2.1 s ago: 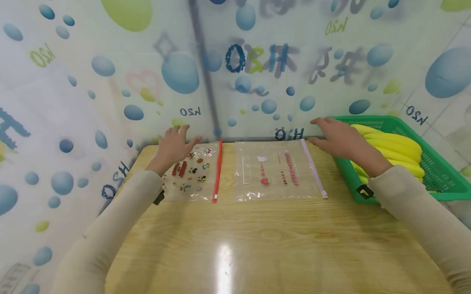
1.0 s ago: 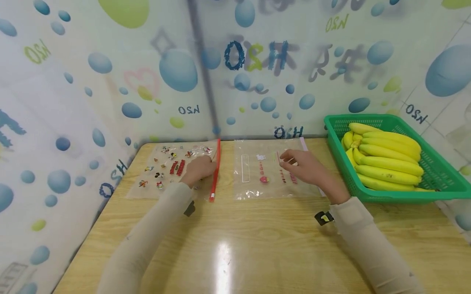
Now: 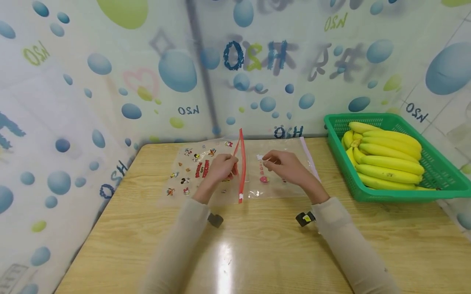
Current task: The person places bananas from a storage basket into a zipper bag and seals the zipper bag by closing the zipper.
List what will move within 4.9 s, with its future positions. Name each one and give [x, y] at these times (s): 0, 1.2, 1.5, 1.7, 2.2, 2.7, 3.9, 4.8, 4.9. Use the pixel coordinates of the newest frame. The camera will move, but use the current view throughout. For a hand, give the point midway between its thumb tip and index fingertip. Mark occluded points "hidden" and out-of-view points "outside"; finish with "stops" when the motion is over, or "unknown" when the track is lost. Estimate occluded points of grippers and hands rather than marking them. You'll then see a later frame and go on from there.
clear cartoon-print bag with red zipper: [204, 169] [221, 173] [222, 174] [225, 174] [228, 173] [230, 172] [226, 172] [221, 172] [221, 172]
left hand: [233, 163] [244, 164] [243, 163] [243, 163] [239, 161] [231, 161] [232, 158] stops
right hand: [259, 162] [257, 156] [255, 167] [255, 167] [255, 168] [257, 169] [257, 169] [286, 150] [293, 145]

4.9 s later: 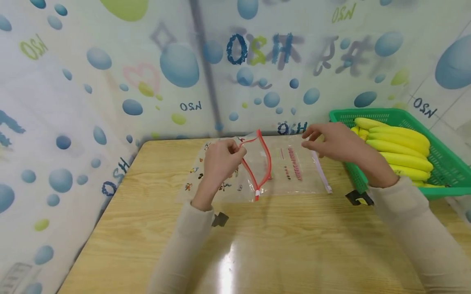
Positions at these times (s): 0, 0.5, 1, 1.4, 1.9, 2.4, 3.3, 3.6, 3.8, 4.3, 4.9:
bunch of three yellow bananas: [398, 140] [398, 140] [398, 140] [374, 146] [383, 144] [385, 143] [366, 130] [369, 115] [370, 108] [344, 116] [293, 149]
right hand: [299, 142] [346, 129] [353, 138] [355, 144] [362, 142] [360, 136] [373, 108] [378, 94] [381, 84] [355, 84] [306, 113]

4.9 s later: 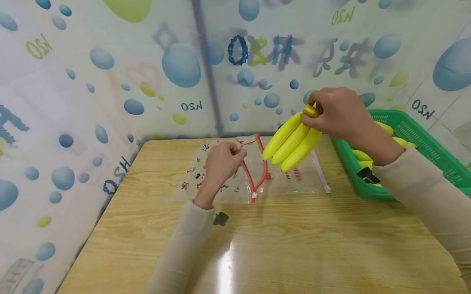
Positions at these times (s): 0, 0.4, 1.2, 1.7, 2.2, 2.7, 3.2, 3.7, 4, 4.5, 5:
bunch of three yellow bananas: [293, 141] [276, 150] [265, 160] [257, 163] [250, 167] [246, 170] [240, 172] [238, 173] [237, 174] [236, 177] [235, 179]
right hand: [305, 113] [289, 125] [279, 139] [268, 143] [260, 147] [256, 151] [253, 153] [252, 152] [249, 153] [246, 154] [245, 152]

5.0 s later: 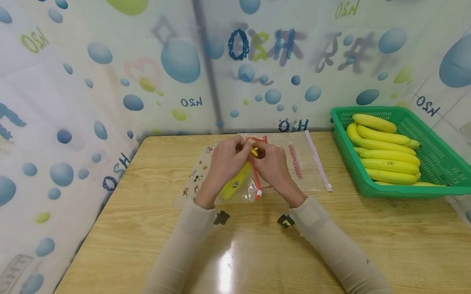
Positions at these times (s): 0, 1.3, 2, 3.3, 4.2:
bunch of three yellow bananas: [235, 176] [228, 180] [218, 182] [205, 179] [204, 181]
right hand: [245, 150] [243, 158] [242, 160] [235, 170] [258, 148]

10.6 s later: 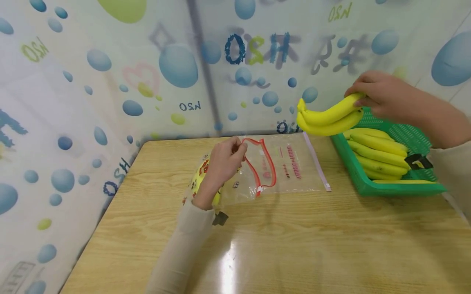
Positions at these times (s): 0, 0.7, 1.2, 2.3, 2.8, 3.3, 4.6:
bunch of curved yellow bananas: [330, 118] [288, 155] [276, 161] [252, 163] [242, 166] [234, 168] [230, 174]
right hand: [349, 100] [307, 135] [290, 144] [259, 151] [250, 155] [244, 158] [239, 168]

